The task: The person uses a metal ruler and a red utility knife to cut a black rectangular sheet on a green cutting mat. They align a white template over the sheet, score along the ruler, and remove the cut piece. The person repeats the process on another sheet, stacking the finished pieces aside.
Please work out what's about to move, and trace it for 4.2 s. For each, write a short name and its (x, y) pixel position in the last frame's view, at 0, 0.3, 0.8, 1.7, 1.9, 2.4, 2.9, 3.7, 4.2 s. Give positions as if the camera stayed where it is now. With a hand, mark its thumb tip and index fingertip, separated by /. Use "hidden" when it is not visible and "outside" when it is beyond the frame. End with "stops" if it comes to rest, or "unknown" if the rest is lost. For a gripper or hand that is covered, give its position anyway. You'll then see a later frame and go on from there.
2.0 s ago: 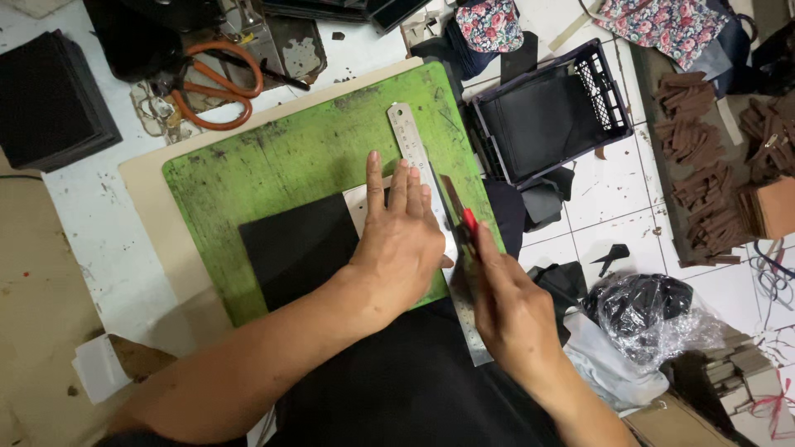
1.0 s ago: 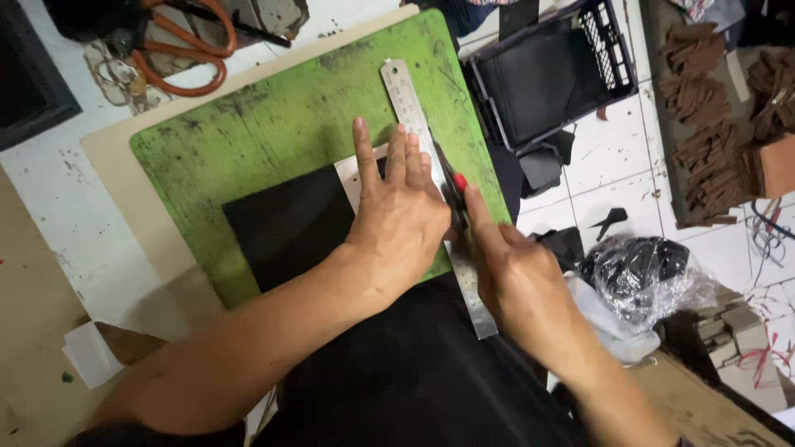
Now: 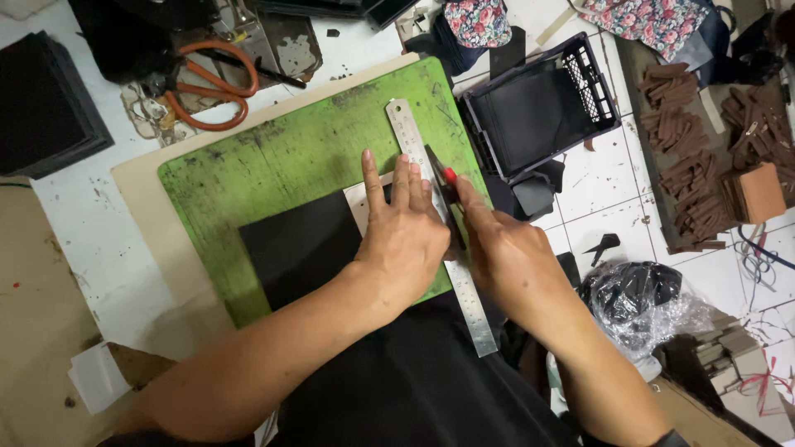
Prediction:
red utility knife: (453, 186) (471, 245) (516, 253) (492, 301) (497, 232) (464, 226) (488, 222) (516, 220) (463, 183)
left hand: (426, 232)/(426, 183) (451, 253)/(427, 184) (453, 258)/(424, 189) (454, 257)/(424, 186) (453, 257)/(422, 189) (426, 238)/(424, 185) (454, 250)/(421, 187) (446, 254)/(422, 187) (433, 247)/(425, 185)
right hand: (451, 248)/(460, 177) (495, 310)/(479, 244) (527, 316)/(527, 256) (526, 386)/(501, 306) (519, 314)/(510, 234) (490, 289)/(466, 221) (504, 293)/(497, 222) (496, 267)/(511, 243) (448, 235)/(469, 215)

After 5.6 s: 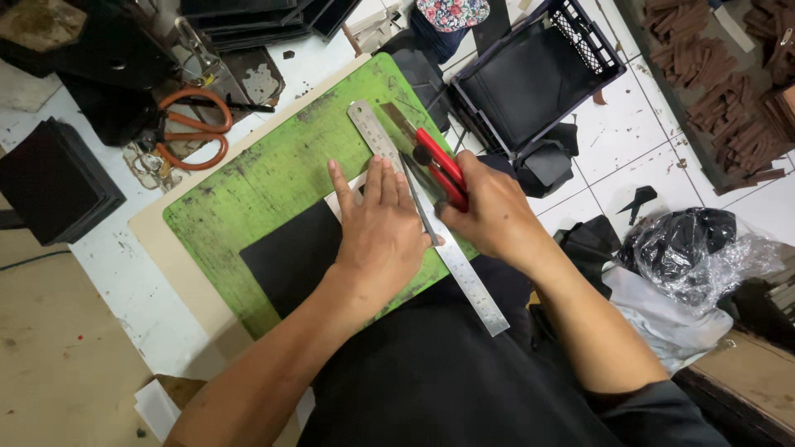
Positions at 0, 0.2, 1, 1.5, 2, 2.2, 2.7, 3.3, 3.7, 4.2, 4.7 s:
red utility knife: (435, 159) (454, 147) (523, 193) (438, 167) (460, 153) (479, 145) (527, 227) (498, 287) (520, 252) (511, 294) (433, 298)
metal ruler: (429, 216) (429, 216) (429, 216) (429, 216) (429, 216) (429, 216) (429, 216) (429, 216) (440, 207) (414, 210) (339, 257)
thin black offcut strips: (425, 192) (429, 181) (467, 208) (424, 205) (445, 174) (455, 165) (476, 243) hidden hidden hidden hidden
left hand: (437, 240)/(401, 180) (437, 240)/(401, 178) (436, 240)/(400, 181) (429, 237)/(400, 177) (437, 240)/(399, 179) (437, 240)/(398, 178) (393, 214)/(366, 174) (326, 278)/(300, 240) (341, 279)/(313, 239) (342, 279)/(312, 231) (334, 273)/(303, 230)
right hand: (444, 214)/(453, 183) (451, 198)/(470, 170) (487, 243)/(507, 222) (431, 218)/(456, 197) (450, 203)/(476, 179) (471, 194)/(491, 181) (495, 279)/(509, 254) (477, 306)/(487, 290) (494, 293)/(511, 285) (470, 312)/(486, 315) (412, 326)/(429, 319)

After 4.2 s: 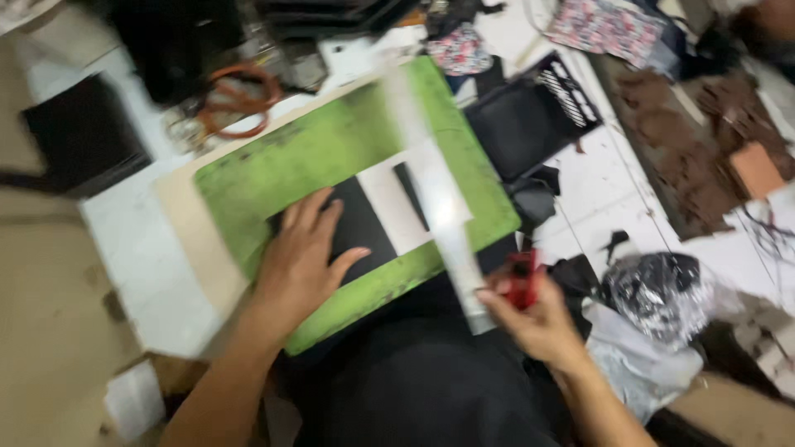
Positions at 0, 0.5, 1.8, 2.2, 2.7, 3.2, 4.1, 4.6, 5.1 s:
red utility knife: (523, 276) (452, 273) (514, 246) (513, 245) (513, 244) (513, 243) (511, 253) (517, 203) (495, 169)
metal ruler: (435, 195) (365, 228) (361, 220) (364, 215) (366, 216) (367, 215) (373, 210) (362, 212) (373, 230)
white slotted template: (411, 199) (411, 199) (442, 263) (445, 264) (447, 263) (447, 262) (453, 262) (466, 213) (425, 194)
left hand: (365, 250)/(339, 203) (359, 242)/(333, 199) (391, 281)/(347, 193) (395, 277)/(353, 190) (398, 280)/(354, 191) (399, 280)/(353, 188) (404, 281)/(362, 192) (392, 281)/(351, 196) (403, 287)/(357, 198)
right hand: (482, 294)/(498, 296) (431, 298)/(446, 294) (482, 270)/(485, 242) (483, 270)/(486, 241) (485, 268)/(485, 242) (485, 268)/(485, 242) (489, 269)/(490, 248) (495, 228)/(496, 197) (468, 199)/(469, 180)

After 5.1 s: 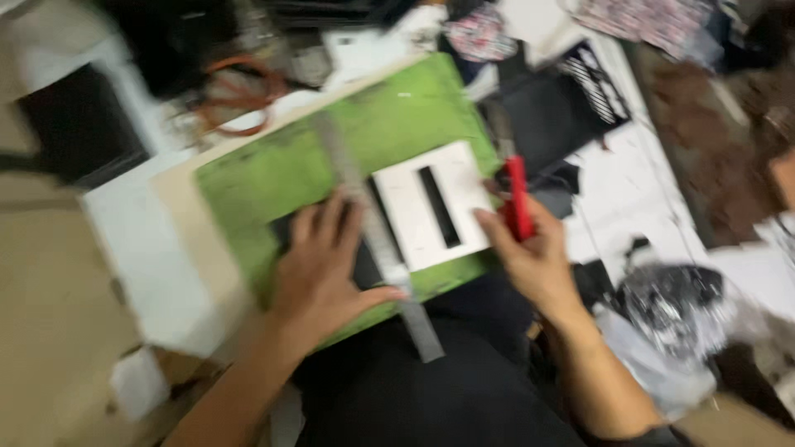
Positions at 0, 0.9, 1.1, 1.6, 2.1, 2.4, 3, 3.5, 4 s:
red utility knife: (514, 184) (490, 176) (491, 175) (491, 176) (496, 178) (548, 251) (535, 270) stops
metal ruler: (376, 236) (375, 224) (376, 224) (376, 223) (375, 225) (371, 223) (372, 216) stops
white slotted template: (435, 206) (424, 206) (425, 205) (424, 205) (426, 207) (465, 271) (455, 285) stops
right hand: (481, 213)/(485, 192) (464, 208)/(480, 216) (465, 208)/(474, 205) (465, 206)/(469, 200) (468, 211)/(470, 194) (508, 276)/(520, 291) (496, 291)/(502, 262) (498, 287)/(525, 309) (497, 286)/(530, 308)

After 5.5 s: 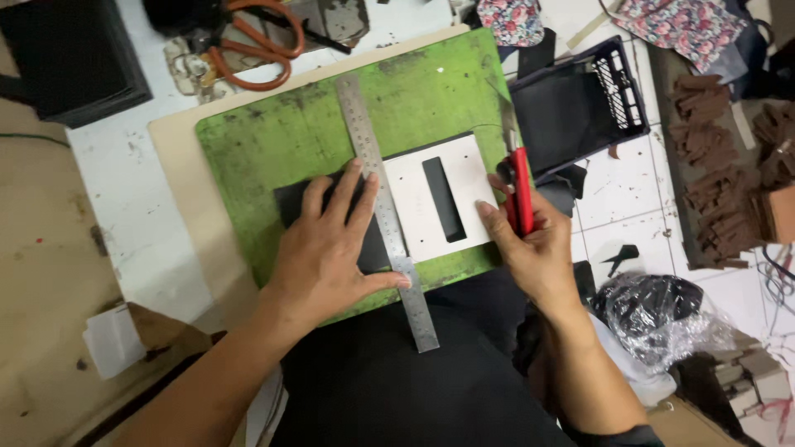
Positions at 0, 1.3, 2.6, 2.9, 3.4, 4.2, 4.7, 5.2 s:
red utility knife: (518, 174) (516, 174) (478, 182) (416, 208) (403, 203) (461, 288) (400, 199) (436, 312)
white slotted template: (440, 199) (440, 199) (420, 71) stops
left hand: (406, 286)/(373, 179) (407, 286)/(374, 178) (397, 262)/(372, 186) (397, 262)/(372, 183) (378, 235)/(374, 176) (405, 262)/(375, 183) (380, 244)/(377, 179) (402, 261)/(374, 183)
right hand: (483, 207)/(489, 178) (482, 206)/(487, 185) (474, 224)/(487, 166) (427, 265)/(425, 211) (411, 262)/(414, 200) (486, 386)/(477, 296) (394, 262)/(410, 195) (465, 394)/(447, 322)

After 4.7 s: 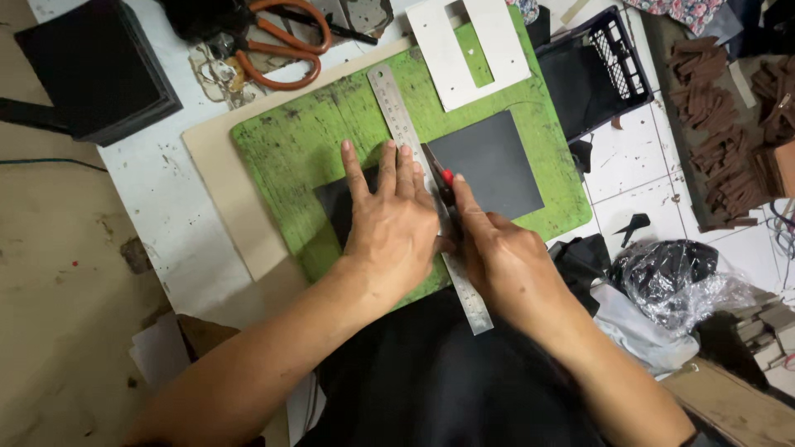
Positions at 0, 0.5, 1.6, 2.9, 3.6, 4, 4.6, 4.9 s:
red utility knife: (447, 183) (485, 292) (487, 295) (474, 202) (518, 210) (548, 114) (647, 124) (666, 179)
black square sheet piece: (486, 171) (486, 171) (486, 171) (486, 171) (486, 171) (480, 178) (544, 163) (556, 176)
left hand: (426, 231)/(417, 166) (448, 246)/(414, 170) (449, 245)/(412, 170) (446, 251)/(412, 172) (443, 251)/(410, 173) (446, 252)/(410, 174) (448, 247)/(411, 168) (523, 199)/(486, 139)
right hand: (447, 246)/(457, 177) (524, 370)/(499, 301) (522, 370)/(500, 303) (502, 271)/(488, 202) (520, 252)/(527, 209) (515, 160)/(530, 146) (590, 163)/(617, 153) (589, 181)/(630, 167)

